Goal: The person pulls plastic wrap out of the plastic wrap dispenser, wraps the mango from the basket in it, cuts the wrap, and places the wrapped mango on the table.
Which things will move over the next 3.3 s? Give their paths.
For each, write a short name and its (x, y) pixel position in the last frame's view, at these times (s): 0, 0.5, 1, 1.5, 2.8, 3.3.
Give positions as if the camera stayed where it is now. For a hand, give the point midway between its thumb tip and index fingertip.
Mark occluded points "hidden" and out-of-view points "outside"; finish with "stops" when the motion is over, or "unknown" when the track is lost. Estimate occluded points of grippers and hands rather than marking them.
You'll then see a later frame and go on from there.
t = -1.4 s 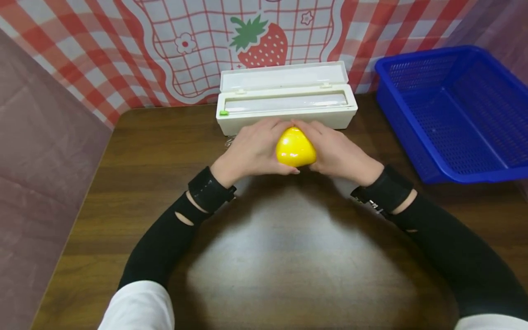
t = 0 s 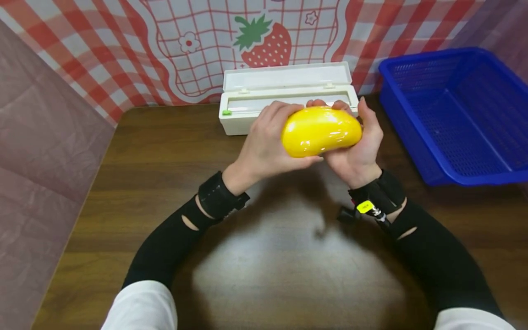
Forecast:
yellow mango in plastic wrap: (321, 131) (313, 129) (306, 138) (304, 140) (300, 133) (299, 139)
left hand: (316, 134) (308, 134) (306, 142) (301, 143) (301, 127) (297, 131)
right hand: (352, 105) (334, 102) (312, 141) (316, 140) (318, 136) (318, 142)

